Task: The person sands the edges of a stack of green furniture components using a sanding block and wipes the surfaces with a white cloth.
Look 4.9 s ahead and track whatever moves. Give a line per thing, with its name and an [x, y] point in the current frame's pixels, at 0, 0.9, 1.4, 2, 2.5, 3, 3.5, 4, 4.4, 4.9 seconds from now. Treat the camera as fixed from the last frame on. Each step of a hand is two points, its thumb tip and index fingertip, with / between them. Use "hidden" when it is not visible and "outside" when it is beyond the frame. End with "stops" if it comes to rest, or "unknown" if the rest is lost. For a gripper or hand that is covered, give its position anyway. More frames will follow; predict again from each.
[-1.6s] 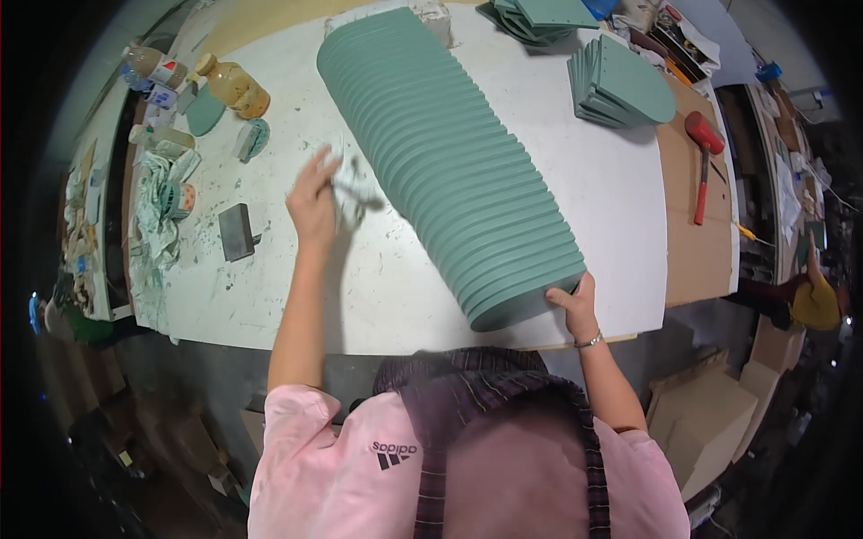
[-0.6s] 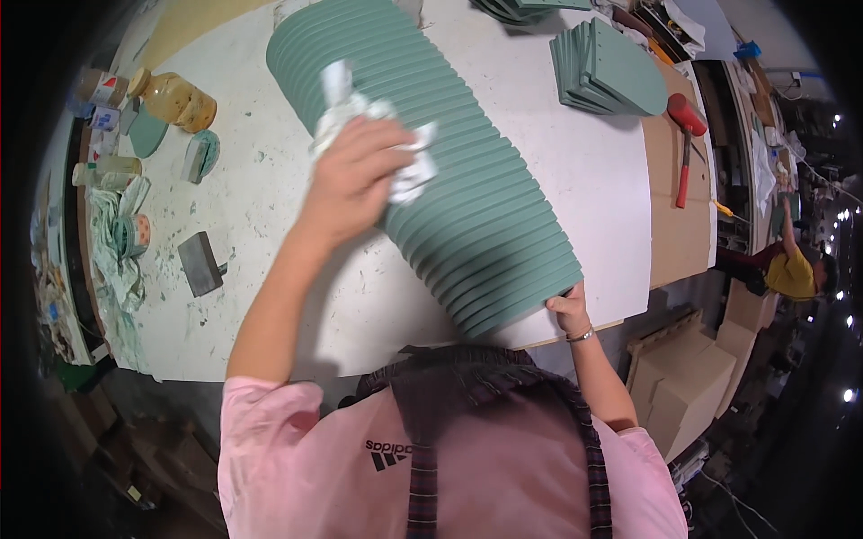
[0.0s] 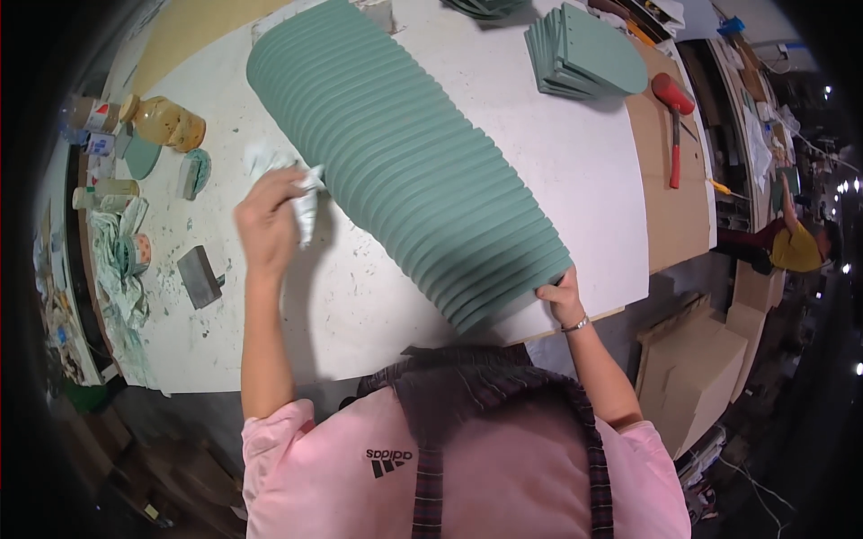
white cloth: [287, 186] [325, 256] stops
light gray sanding block: [189, 178] [183, 161] [414, 115] [345, 152] [331, 154] [445, 123] [483, 103] [416, 100] [366, 44] [417, 58]
left hand: [282, 206]/[298, 189] [195, 171]/[183, 160] [391, 133]/[399, 106] [350, 159]/[350, 129] [310, 188]/[304, 164] [400, 145]/[413, 124] [441, 113]/[469, 97] [384, 110]/[394, 89] [375, 67]/[369, 46] [393, 75]/[393, 55]
right hand: [535, 287]/[534, 250] [542, 287]/[543, 251] [534, 300]/[530, 247] [522, 302]/[529, 241] stops

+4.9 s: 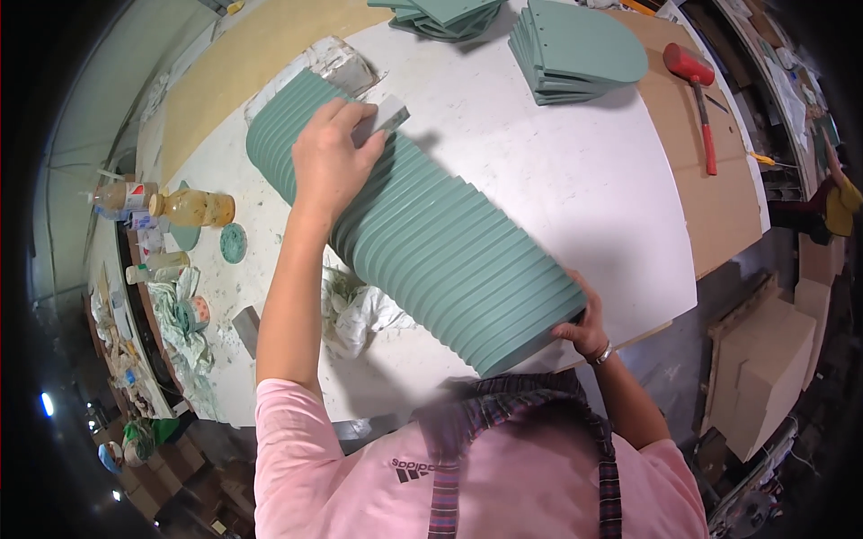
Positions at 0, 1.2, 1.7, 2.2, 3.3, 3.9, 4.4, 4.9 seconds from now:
light gray sanding block: [382, 119] [284, 81] [264, 94] [303, 66] [248, 183] [269, 148] [278, 215] [239, 239]
left hand: [368, 140]/[361, 121] [301, 90]/[286, 84] [277, 98]/[265, 100] [290, 80]/[285, 67] [256, 168]/[248, 169] [270, 165]/[260, 167] [289, 200]/[280, 205] [252, 240]/[243, 243]

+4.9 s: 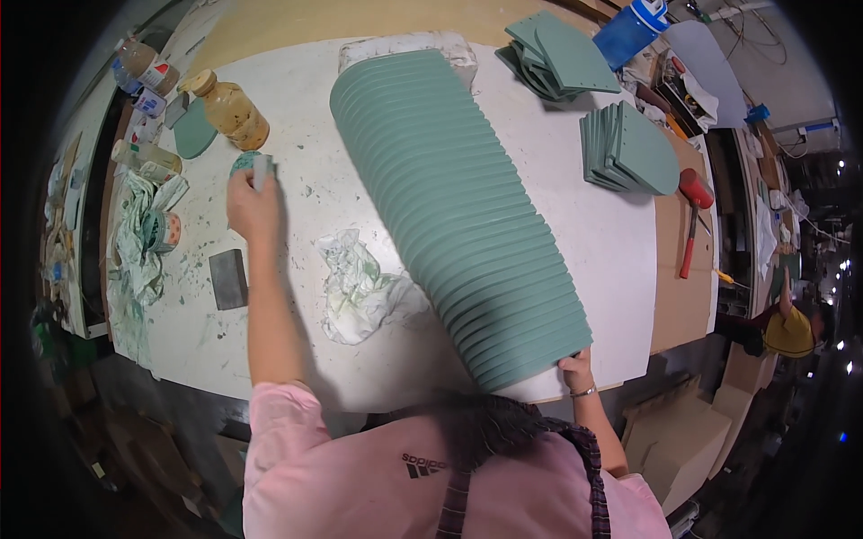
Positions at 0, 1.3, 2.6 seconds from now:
white cloth: [364, 287] [459, 234] [442, 230]
light gray sanding block: [262, 171] [292, 180] [292, 180]
left hand: [273, 180]/[260, 178] [457, 255]/[487, 237] [406, 240]/[411, 213]
right hand: [557, 360]/[560, 325] [531, 365]/[546, 305] [529, 366]/[549, 298]

